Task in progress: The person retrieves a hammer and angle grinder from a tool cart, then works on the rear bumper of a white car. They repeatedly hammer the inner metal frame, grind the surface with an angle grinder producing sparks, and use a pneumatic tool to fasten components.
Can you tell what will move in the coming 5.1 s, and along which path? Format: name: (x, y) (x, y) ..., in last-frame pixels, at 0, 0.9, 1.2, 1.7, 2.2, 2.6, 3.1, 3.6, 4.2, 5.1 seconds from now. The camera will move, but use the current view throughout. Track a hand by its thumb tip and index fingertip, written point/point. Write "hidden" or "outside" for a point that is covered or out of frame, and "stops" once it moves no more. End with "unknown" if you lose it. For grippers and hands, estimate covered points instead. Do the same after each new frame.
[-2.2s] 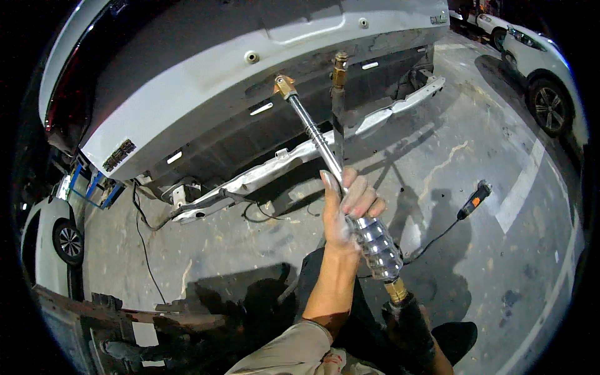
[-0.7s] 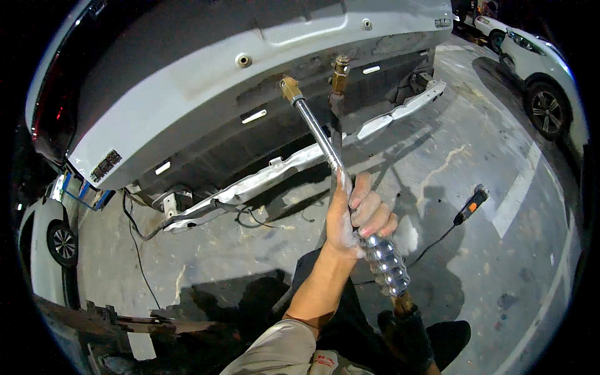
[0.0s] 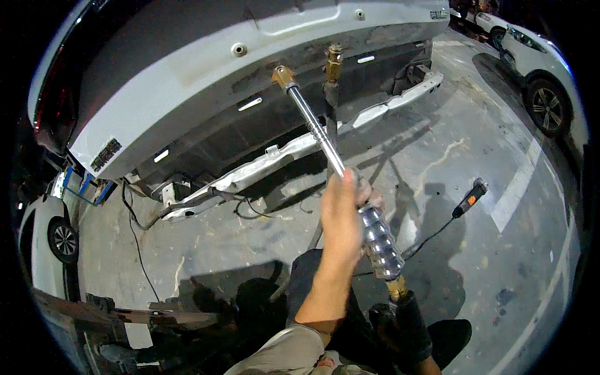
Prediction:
chrome slide-hammer dent puller gun: (366, 214) (357, 227) (344, 228) (346, 231) (344, 225) (353, 227) (344, 235) (335, 231) (340, 234) (347, 233)
left hand: (347, 169)/(360, 179) (325, 170)/(342, 201) (309, 169)/(327, 199) (306, 167)/(326, 196) (280, 140)/(308, 148) (341, 186)/(345, 193) (317, 183)/(335, 206) (301, 180)/(324, 204) (279, 163)/(305, 178) (311, 178)/(331, 200)
right hand: (386, 317)/(387, 310) (376, 321)/(377, 314) (375, 321)/(376, 313) (375, 324)/(375, 315) (382, 312)/(380, 307) (377, 329)/(376, 314) (372, 331)/(376, 320) (372, 334)/(379, 318) (371, 327)/(369, 317) (388, 313)/(375, 319)

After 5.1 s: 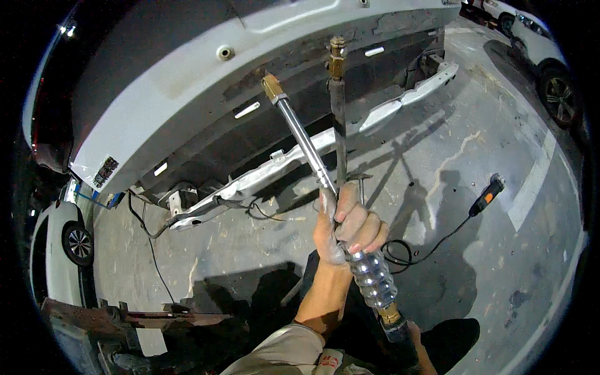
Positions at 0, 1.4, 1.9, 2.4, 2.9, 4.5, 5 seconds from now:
chrome slide-hammer dent puller gun: (358, 244) (371, 239) (366, 243) (351, 232) (348, 234) (373, 219) (371, 217)
left hand: (316, 193)/(338, 218) (350, 193)/(359, 204) (340, 196)/(358, 208) (305, 138)/(324, 141) (320, 173)/(338, 176) (365, 174)/(369, 172) (362, 174)/(368, 178)
right hand: (399, 323)/(386, 327) (397, 328)/(391, 323) (385, 333)/(382, 327) (387, 321)/(379, 322) (376, 329)/(377, 324) (407, 307)/(389, 310) (401, 307)/(387, 308)

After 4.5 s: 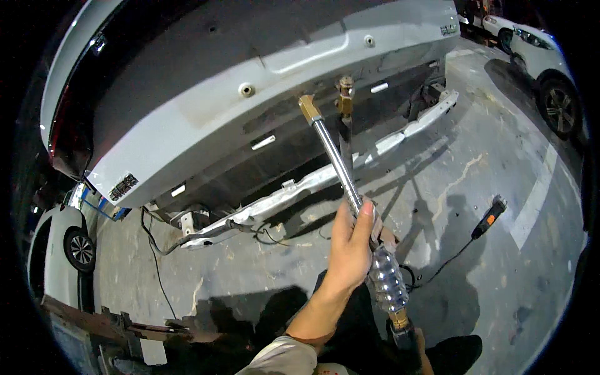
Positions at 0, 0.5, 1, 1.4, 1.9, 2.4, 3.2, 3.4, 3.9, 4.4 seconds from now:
chrome slide-hammer dent puller gun: (377, 246) (377, 243) (381, 240) (387, 254) (370, 260) (375, 249) (374, 251) (371, 247) (361, 260) (442, 263)
left hand: (370, 205)/(374, 203) (367, 205)/(372, 209) (348, 196)/(368, 206) (397, 231)/(387, 233) (352, 220)/(365, 236) (344, 212)/(355, 232) (343, 213)/(357, 226) (328, 186)/(349, 188) (355, 241)/(358, 239) (446, 238)/(440, 231)
right hand: (409, 328)/(392, 332) (403, 329)/(390, 330) (411, 327)/(395, 332) (391, 348)/(390, 341) (388, 352)/(401, 332) (388, 351)/(399, 331) (395, 343)/(392, 336) (397, 338)/(388, 333) (397, 335)/(385, 336) (437, 323)/(438, 312)

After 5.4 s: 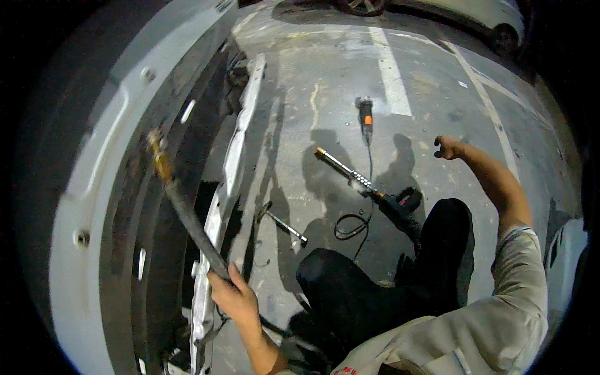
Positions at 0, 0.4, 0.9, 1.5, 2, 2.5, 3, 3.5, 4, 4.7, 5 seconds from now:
grey ground cable with brass clamp: (190, 220) (196, 196) (190, 237) (278, 232) (288, 203) stops
black and orange angle grinder: (366, 116) (366, 116) (364, 110) (380, 84) (301, 98) (208, 291) (192, 272) (196, 254) (196, 248) (197, 238) (196, 227)
left hand: (232, 260)/(223, 264) (237, 200)/(230, 206) (224, 244)/(217, 253) (303, 247)/(293, 256) (399, 233)/(392, 193) (314, 287)/(254, 290) (279, 275)/(222, 284) (271, 268)/(215, 281) (269, 268)/(215, 276) (267, 263)/(211, 267) (263, 259)/(203, 267)
right hand: (435, 160)/(435, 146) (394, 168)/(395, 160) (354, 126)/(364, 126) (374, 103)/(373, 100) (380, 102)/(331, 115) (243, 304)/(230, 269) (218, 296)/(201, 263) (217, 285)/(201, 252) (217, 284)/(200, 250) (214, 271)/(198, 237) (214, 271)/(200, 238)

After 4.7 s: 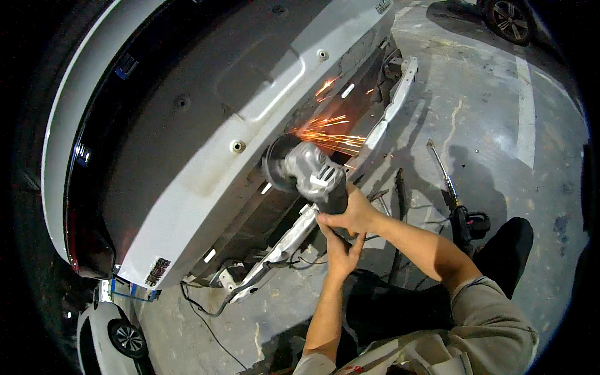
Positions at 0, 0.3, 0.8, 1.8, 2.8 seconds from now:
black and orange angle grinder: (323, 186) (326, 178) (339, 152) (322, 169) (470, 145)
left hand: (362, 233)/(317, 215) (362, 229)/(313, 212) (363, 215)/(319, 193) (364, 211)/(318, 196) (442, 237)/(436, 222)
right hand: (322, 216)/(323, 187) (323, 216)/(324, 188) (329, 192)/(330, 172) (332, 194)/(326, 167) (467, 140)/(466, 143)

